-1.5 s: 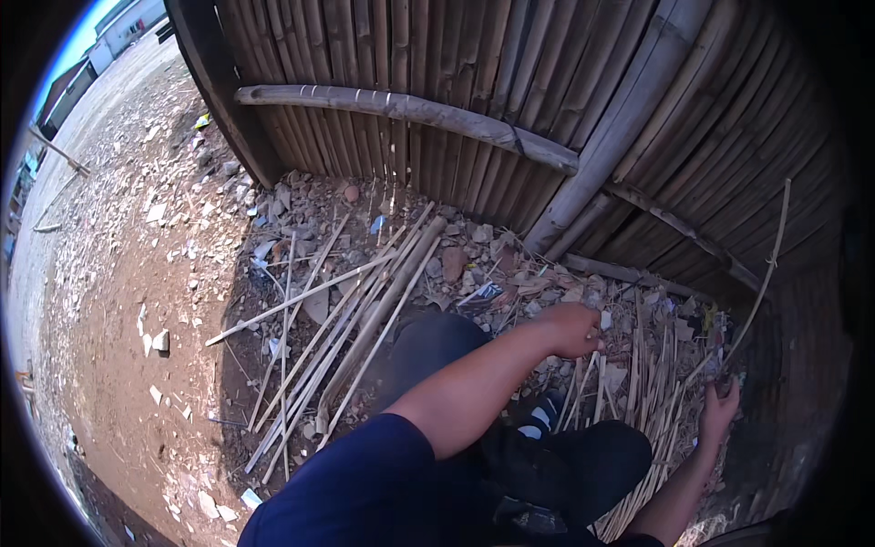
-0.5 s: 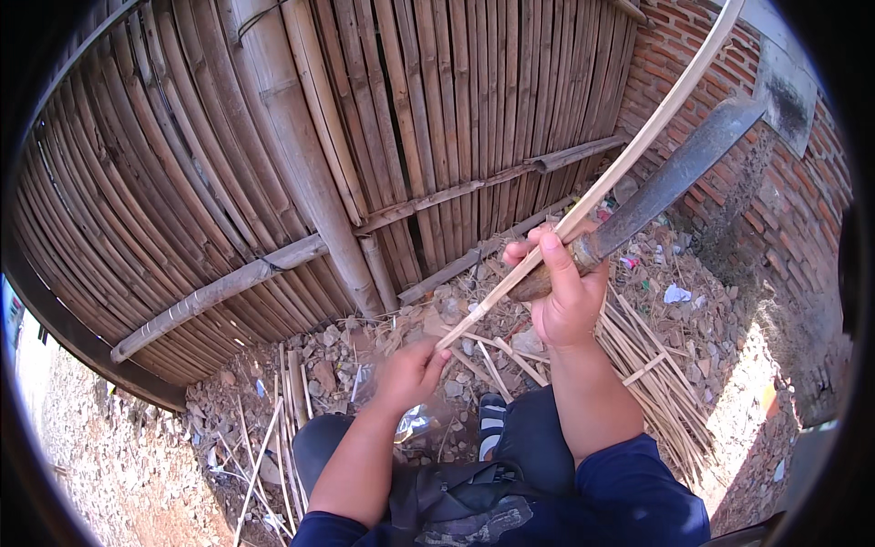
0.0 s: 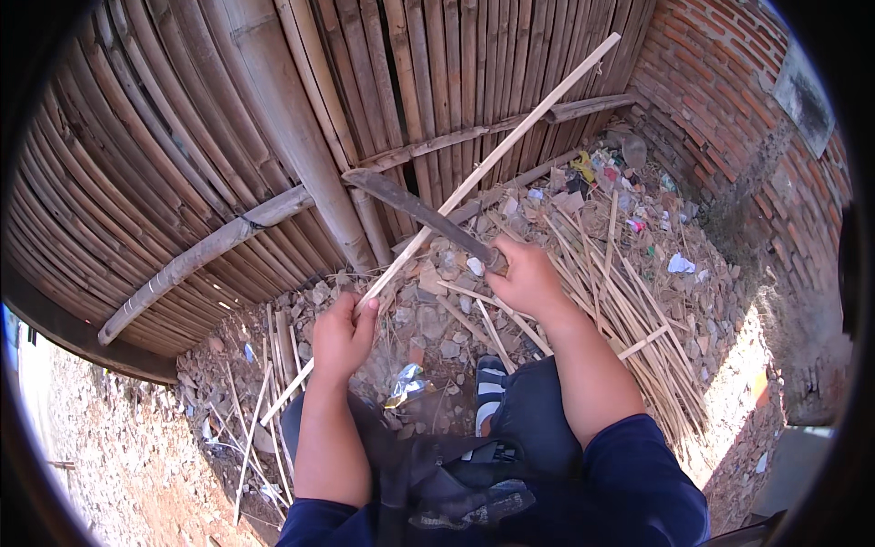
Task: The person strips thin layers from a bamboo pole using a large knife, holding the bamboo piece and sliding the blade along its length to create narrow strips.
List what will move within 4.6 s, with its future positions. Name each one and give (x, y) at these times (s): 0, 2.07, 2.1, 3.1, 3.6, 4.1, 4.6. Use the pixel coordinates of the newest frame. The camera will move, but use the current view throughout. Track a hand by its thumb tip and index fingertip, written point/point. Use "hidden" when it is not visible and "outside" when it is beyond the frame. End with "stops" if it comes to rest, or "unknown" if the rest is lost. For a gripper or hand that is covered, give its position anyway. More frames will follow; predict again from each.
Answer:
long thin bamboo strip: (432, 226) (423, 259) (427, 257) (410, 254) (417, 265) (420, 273) (415, 277)
large machete knife: (431, 219) (428, 224) (418, 243) (411, 263) (401, 273) (406, 265) (425, 227)
left hand: (376, 303)/(364, 310) (375, 314)/(359, 330) (377, 313)/(360, 329) (379, 309)/(365, 324) (379, 312)/(368, 323) stops
right hand: (490, 268)/(496, 248) (482, 279)/(477, 258) (477, 285)/(470, 263) (479, 293)/(475, 271) (469, 304)/(461, 281) (468, 299)/(463, 282) (474, 280)/(473, 258)

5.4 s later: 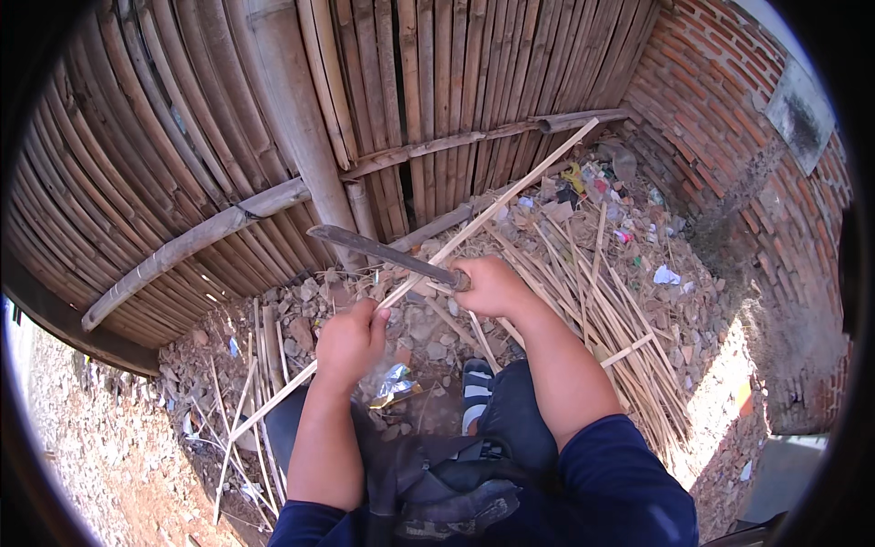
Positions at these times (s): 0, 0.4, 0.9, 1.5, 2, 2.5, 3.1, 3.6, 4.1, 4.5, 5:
large machete knife: (394, 256) (388, 254) (417, 224) (443, 209) (441, 206) (403, 247) (417, 227) (394, 259) stops
right hand: (457, 297)/(451, 278) (452, 292)/(445, 272) (470, 275)/(466, 259) (477, 271)/(475, 253) (479, 267)/(476, 248) (461, 291)/(456, 273) (470, 278)/(466, 251) (460, 296)/(451, 272) stops

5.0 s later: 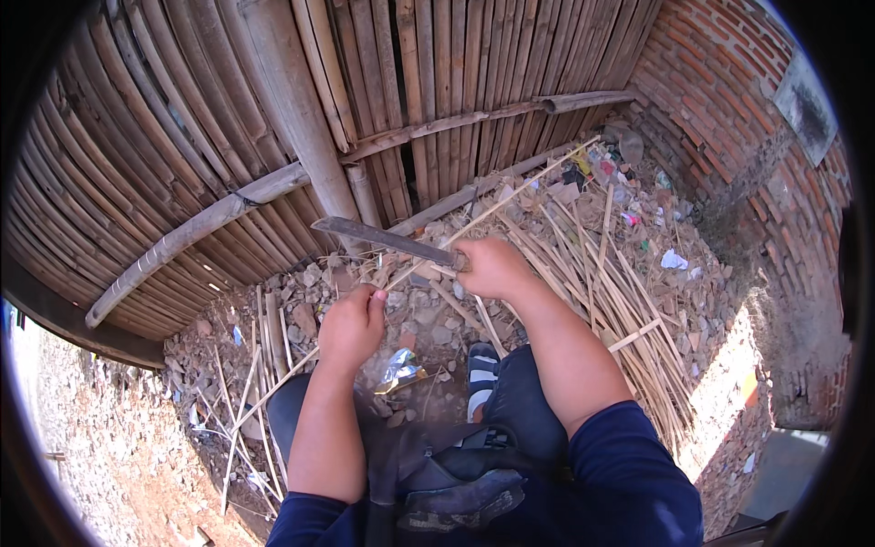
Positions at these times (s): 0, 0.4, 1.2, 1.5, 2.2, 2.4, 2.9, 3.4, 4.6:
large machete knife: (396, 242) (422, 212) (398, 242) (415, 228) (396, 241) (417, 219) (419, 215) (445, 197) (434, 207)
right hand: (463, 276)/(456, 255) (476, 262)/(474, 236) (464, 275)/(458, 252) (470, 270)/(466, 251) (465, 280)/(461, 256) (473, 265)/(469, 241) (476, 264)/(471, 241) (489, 255)/(486, 235) (488, 262)/(484, 238)

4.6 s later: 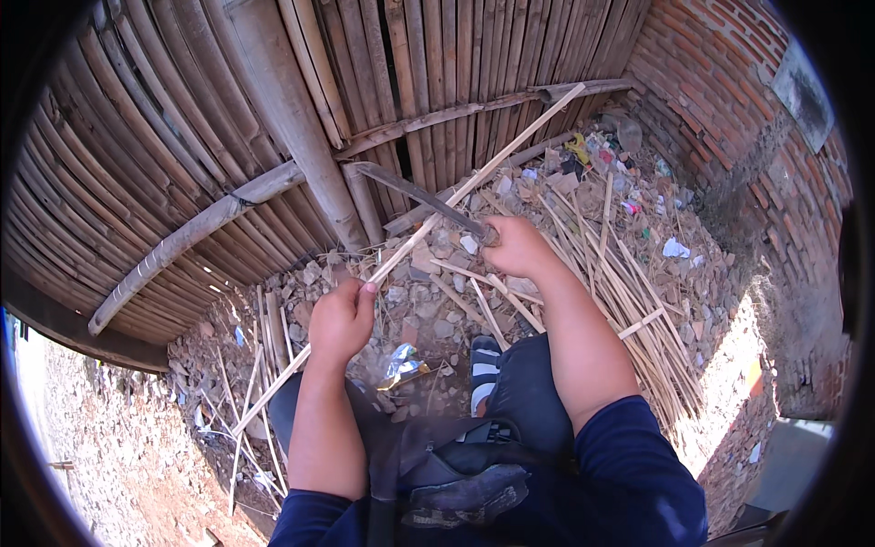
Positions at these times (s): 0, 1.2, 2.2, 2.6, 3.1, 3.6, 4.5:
large machete knife: (429, 201) (393, 250) (390, 255) (390, 258) (386, 251) (399, 243) (393, 247)
right hand: (486, 255)/(482, 231) (467, 275)/(455, 256) (467, 275)/(460, 253) (468, 282)/(456, 258) (462, 279)/(449, 256) (474, 275)/(463, 252) (468, 274)/(460, 250)

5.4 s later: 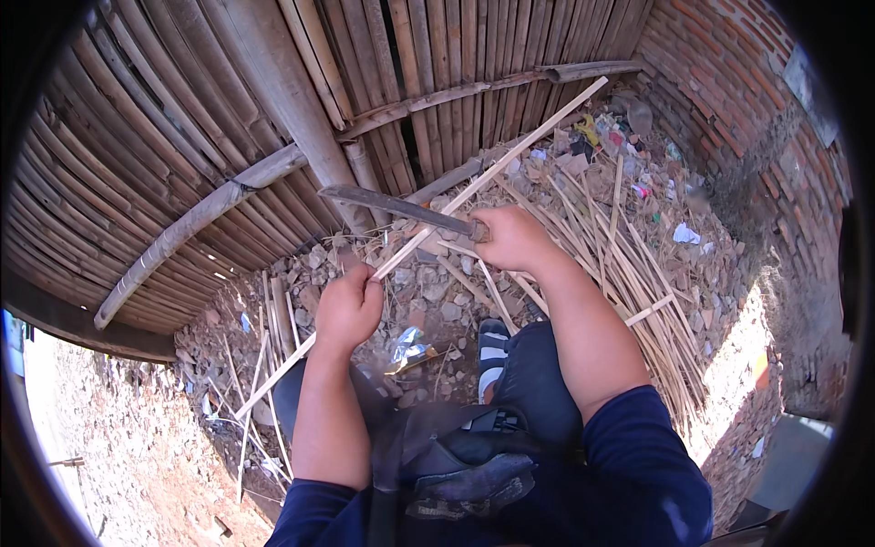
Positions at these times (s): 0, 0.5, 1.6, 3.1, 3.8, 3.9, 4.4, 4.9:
long thin bamboo strip: (421, 237) (422, 242) (417, 250) stops
large machete knife: (410, 211) (396, 227) (400, 227) (397, 236) (400, 234) (399, 231) (405, 226) (414, 212)
left hand: (375, 280)/(373, 282) (375, 284)/(373, 284) (379, 283)/(378, 282) (399, 279)/(376, 289) stops
right hand: (479, 248)/(472, 225) (473, 260)/(458, 234) (474, 256)/(462, 236) (466, 257)/(461, 240) (471, 258)/(460, 235) (470, 260)/(459, 236) (470, 254)/(465, 231) (477, 245)/(472, 220)

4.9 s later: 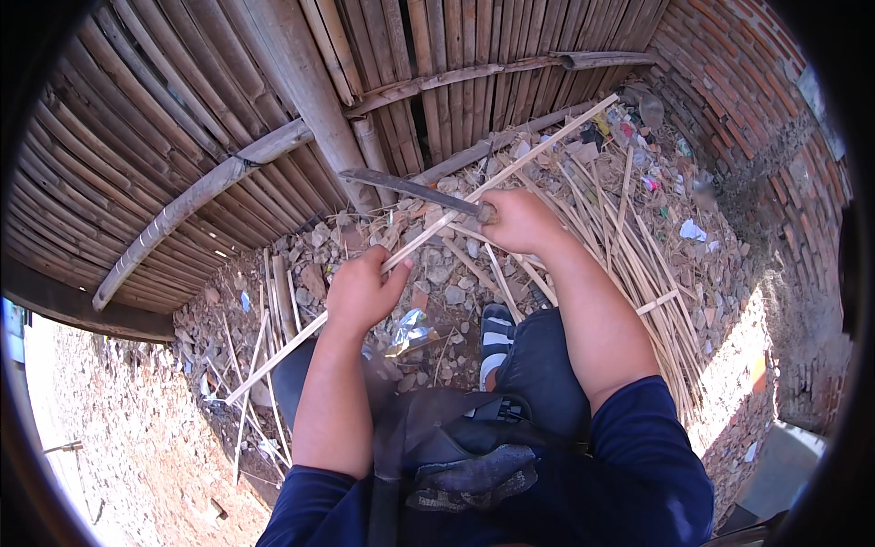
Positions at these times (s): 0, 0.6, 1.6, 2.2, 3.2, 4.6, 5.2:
long thin bamboo strip: (425, 235) (425, 235) (420, 239) (418, 222) (421, 213) stops
large machete knife: (422, 191) (429, 182) (443, 159) (425, 156) (446, 140) (452, 140) (456, 140)
left hand: (409, 262)/(385, 270) (408, 263)/(384, 270) (406, 264)/(384, 268) (396, 255)/(375, 263) (392, 252)/(372, 262) stops
right hand: (486, 228)/(482, 202) (486, 227)/(484, 202) (487, 214)/(496, 192) (480, 209)/(490, 187) (491, 209)/(493, 189) (494, 209)/(496, 186) (498, 210)/(497, 191)

